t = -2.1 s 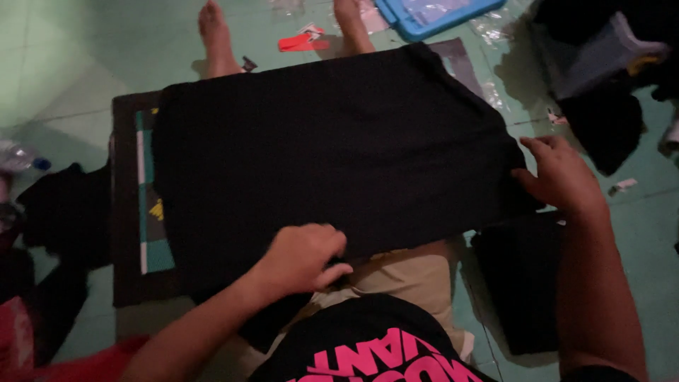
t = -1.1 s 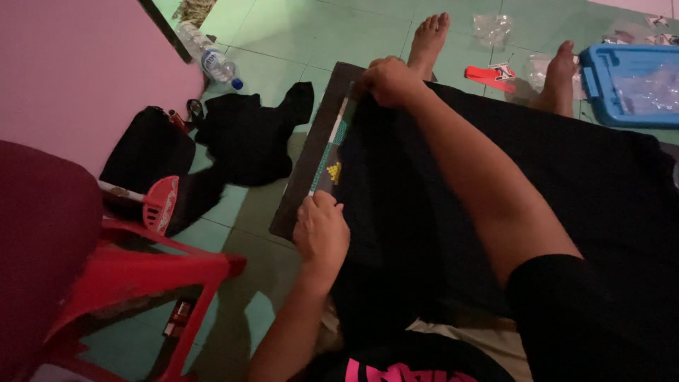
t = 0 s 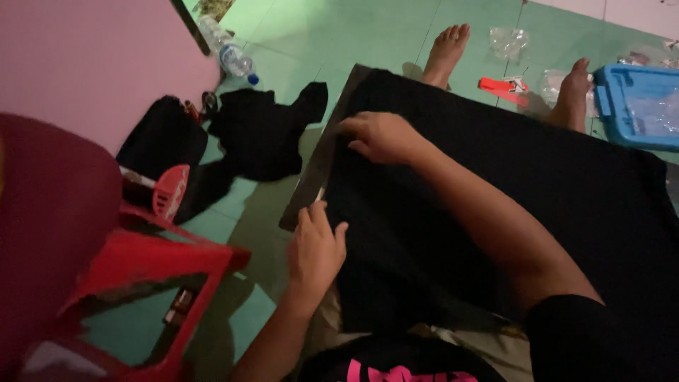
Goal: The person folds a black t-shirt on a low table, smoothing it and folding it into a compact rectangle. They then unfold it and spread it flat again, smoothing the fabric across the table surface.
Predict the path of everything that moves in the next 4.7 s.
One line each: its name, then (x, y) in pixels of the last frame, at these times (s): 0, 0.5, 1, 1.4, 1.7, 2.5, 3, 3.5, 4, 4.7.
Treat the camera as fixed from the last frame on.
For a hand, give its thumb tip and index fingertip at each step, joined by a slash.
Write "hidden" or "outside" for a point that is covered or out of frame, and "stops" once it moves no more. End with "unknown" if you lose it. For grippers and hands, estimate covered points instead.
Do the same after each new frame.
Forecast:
black t-shirt: (499, 218) (484, 212) (482, 218) (483, 216) (492, 216) (496, 211) (457, 200) (471, 202) (478, 205) (500, 208)
left hand: (346, 227)/(323, 205) (345, 273)/(329, 265) (306, 269)/(298, 274) (310, 236)/(295, 240) (338, 127)/(323, 124) (347, 118)/(339, 110) (567, 305)/(553, 275) (565, 348)/(581, 320) (630, 235)/(634, 234) (670, 155)/outside
right hand: (351, 143)/(345, 134) (339, 151)/(331, 154) (326, 153)/(323, 154) (385, 213)/(386, 202) (329, 275)/(339, 244) (423, 226)/(428, 217) (665, 221)/outside outside outside outside

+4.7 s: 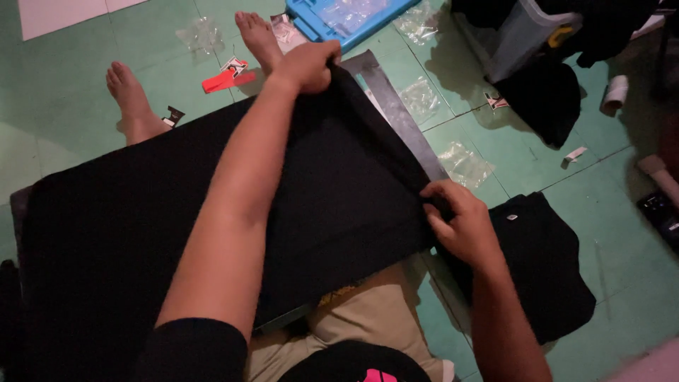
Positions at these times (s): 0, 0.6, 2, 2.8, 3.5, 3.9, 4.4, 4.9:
black t-shirt: (228, 228) (227, 227) (220, 228) (205, 231) (212, 226) (218, 236) (216, 233) (228, 232)
left hand: (321, 71)/(334, 63) (319, 55)/(335, 32) (328, 158)/(306, 113) (141, 336)/(82, 307) (220, 349)/(214, 333) (199, 362)/(206, 356) (123, 316)/(74, 283) (74, 269)/(39, 247)
right hand: (431, 209)/(424, 196) (421, 206)/(419, 183) (426, 206)/(421, 175) (328, 143)/(331, 97) (315, 301)/(307, 282) (324, 311)/(309, 304) (367, 203)/(364, 145) (337, 173)/(338, 122)

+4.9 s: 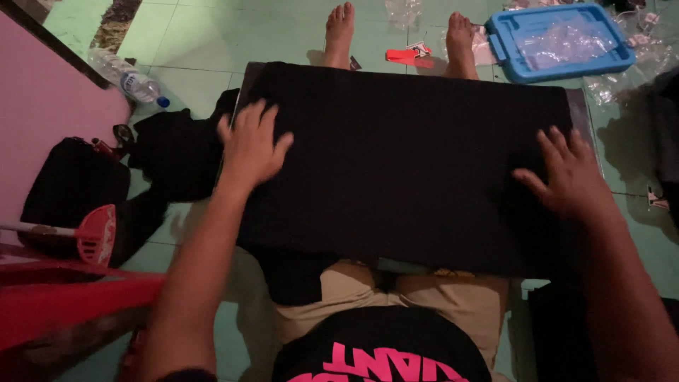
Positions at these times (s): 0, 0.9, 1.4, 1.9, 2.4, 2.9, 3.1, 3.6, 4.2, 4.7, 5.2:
left hand: (288, 136)/(274, 107) (270, 68)/(255, 63) (254, 57)/(255, 54) (264, 86)/(256, 73) (266, 133)/(250, 113) (323, 124)/(303, 87) (324, 127)/(303, 87) (316, 165)/(281, 125) (326, 232)/(304, 183) (367, 266)/(360, 213) (262, 231)/(253, 225)
right hand: (519, 175)/(542, 133) (488, 101)/(511, 72) (314, 129)/(304, 91) (303, 143)/(298, 101) (309, 140)/(304, 100) (507, 103)/(522, 75) (516, 102)/(534, 72) (517, 126)/(541, 93) (535, 232)/(558, 184) (489, 245)/(511, 191) (489, 252)/(501, 210)

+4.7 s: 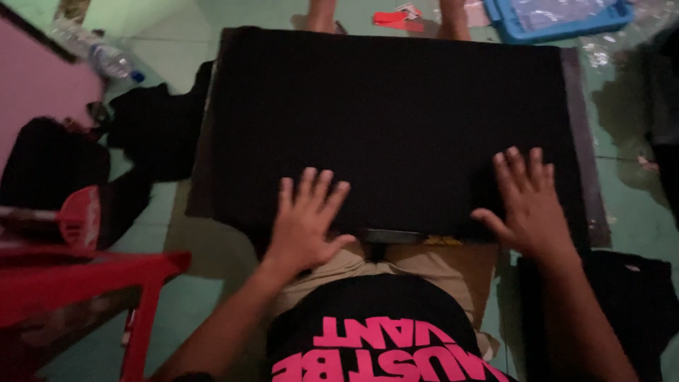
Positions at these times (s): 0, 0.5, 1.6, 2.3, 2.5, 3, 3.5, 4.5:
black t-shirt: (393, 136) (387, 139) (373, 143) (367, 141) (377, 151) (366, 148) (376, 152) (379, 144)
left hand: (355, 239)/(345, 185) (245, 206)/(235, 201) (217, 122)/(206, 128) (230, 226)/(223, 230) (249, 234)/(240, 231) (231, 248)/(241, 252) (229, 252)/(222, 246) (208, 197)/(206, 174)
right hand: (476, 213)/(499, 157) (477, 220)/(489, 177) (221, 48)/(215, 44) (232, 150)/(222, 139) (232, 151)/(214, 137) (251, 228)/(244, 208) (292, 298)/(299, 286) (341, 226)/(336, 177)

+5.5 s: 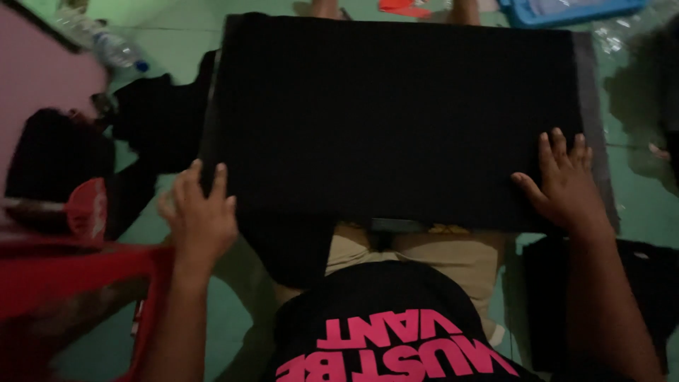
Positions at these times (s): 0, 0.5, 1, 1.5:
black t-shirt: (401, 125) (381, 123) (393, 125) (392, 126)
left hand: (232, 202)/(220, 168) (347, 227)/(362, 196) (341, 214)/(347, 207) (333, 223)/(341, 209)
right hand: (517, 175)/(544, 135) (535, 238)/(554, 184) (590, 231)/(587, 222) (591, 240)/(586, 228)

